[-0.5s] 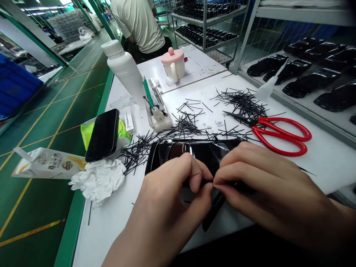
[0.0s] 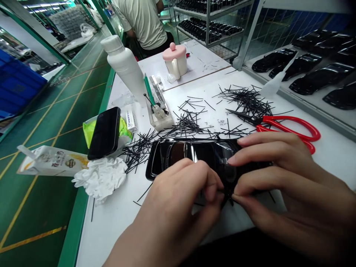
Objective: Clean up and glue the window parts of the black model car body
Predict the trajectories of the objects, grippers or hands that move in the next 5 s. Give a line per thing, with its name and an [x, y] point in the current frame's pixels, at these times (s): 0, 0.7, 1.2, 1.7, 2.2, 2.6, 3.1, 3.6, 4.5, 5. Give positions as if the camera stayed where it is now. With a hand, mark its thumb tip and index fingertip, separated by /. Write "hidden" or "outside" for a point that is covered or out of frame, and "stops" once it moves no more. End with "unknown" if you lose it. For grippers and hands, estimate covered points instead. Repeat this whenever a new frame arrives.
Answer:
tiny black window part: [227, 194] hidden hidden [201, 185] [203, 191] [203, 190] [208, 186] [232, 196] [241, 197] [240, 196]
left hand: [205, 195]/[205, 202] [191, 187]/[195, 187] [196, 195]/[193, 197] [198, 189]/[203, 200] [200, 192]/[191, 207] [201, 191]/[194, 208] [206, 188]/[199, 202] [225, 195]/[222, 211] [235, 204]/[232, 227] [234, 202]/[232, 224]
right hand: [237, 186]/[238, 198] [247, 197]/[249, 212] [249, 222]/[255, 247] [246, 216]/[253, 239] [218, 189]/[212, 200] [214, 181]/[207, 187] [227, 169]/[219, 174] [242, 179]/[246, 186] [235, 184]/[239, 195] [237, 188]/[243, 198]

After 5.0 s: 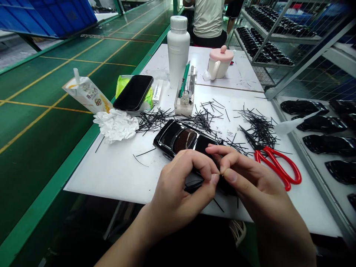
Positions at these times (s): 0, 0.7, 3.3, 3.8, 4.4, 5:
right hand: [221, 170]/[222, 178] [223, 177]/[225, 181] [195, 163]/[183, 161] [203, 173]/[195, 171] [204, 175]/[198, 174] [224, 174]/[223, 166]

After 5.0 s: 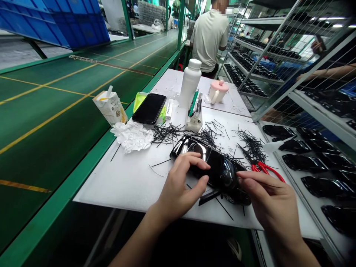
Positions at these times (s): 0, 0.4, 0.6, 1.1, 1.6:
thin black plastic strip: [261, 184] [269, 181] [269, 187] [297, 201] [293, 200]
tiny black window part: hidden hidden [248, 180] [258, 181] [260, 176]
left hand: [204, 178]/[206, 173] [235, 182]/[227, 171] [240, 178]/[231, 173] [255, 183]/[250, 178] [258, 172]/[246, 170]
right hand: [240, 180]/[238, 174] [258, 178]/[249, 172] [251, 185]/[245, 177] [258, 184]/[259, 186] [260, 182]/[262, 187]

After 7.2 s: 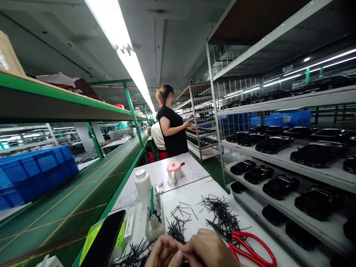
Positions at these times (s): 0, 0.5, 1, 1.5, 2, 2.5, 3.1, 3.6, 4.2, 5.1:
tiny black window part: hidden hidden hidden outside outside outside [195, 263] [192, 257] [176, 248] [189, 262]

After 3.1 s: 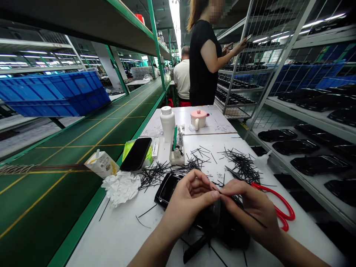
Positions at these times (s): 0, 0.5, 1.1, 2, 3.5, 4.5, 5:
translucent white glue bottle: [261, 161] [261, 161] [261, 161] [263, 158] [230, 191] [233, 187] [236, 186]
tiny black window part: [219, 192] [216, 187] [200, 175] [214, 190] [212, 186] [215, 184] [219, 185]
left hand: [225, 195]/[207, 188] [217, 185]/[204, 186] [202, 173]/[188, 176] [216, 190]/[199, 189] [210, 180]/[196, 185] [215, 186]/[202, 183] [223, 195]/[213, 191]
right hand: [223, 199]/[222, 197] [225, 197]/[215, 189] [242, 185]/[231, 170] [258, 155]/[255, 147] [215, 192]/[217, 196] [216, 187]/[217, 190] [218, 185]/[220, 188]

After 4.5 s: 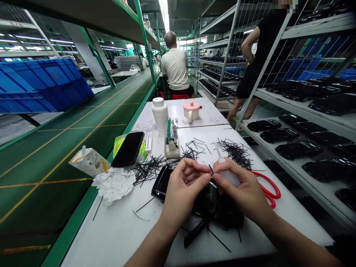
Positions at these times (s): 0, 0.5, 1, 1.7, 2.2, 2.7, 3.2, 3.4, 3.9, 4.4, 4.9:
translucent white glue bottle: [228, 174] [231, 172] [229, 174] [227, 175] [244, 169] [258, 176] [277, 186] [287, 191] [280, 193] stops
tiny black window part: [211, 172] [215, 173] [213, 175] [212, 176] [210, 174] [217, 185] stops
left hand: [212, 174]/[199, 172] [220, 182]/[209, 179] [208, 177]/[206, 172] [213, 176]/[201, 175] [211, 175]/[198, 173] [219, 184]/[202, 183] [220, 186]/[201, 186] stops
right hand: [213, 175]/[214, 178] [214, 173]/[216, 176] [213, 175]/[215, 179] [212, 180]/[217, 184] [231, 172]/[236, 160] unknown

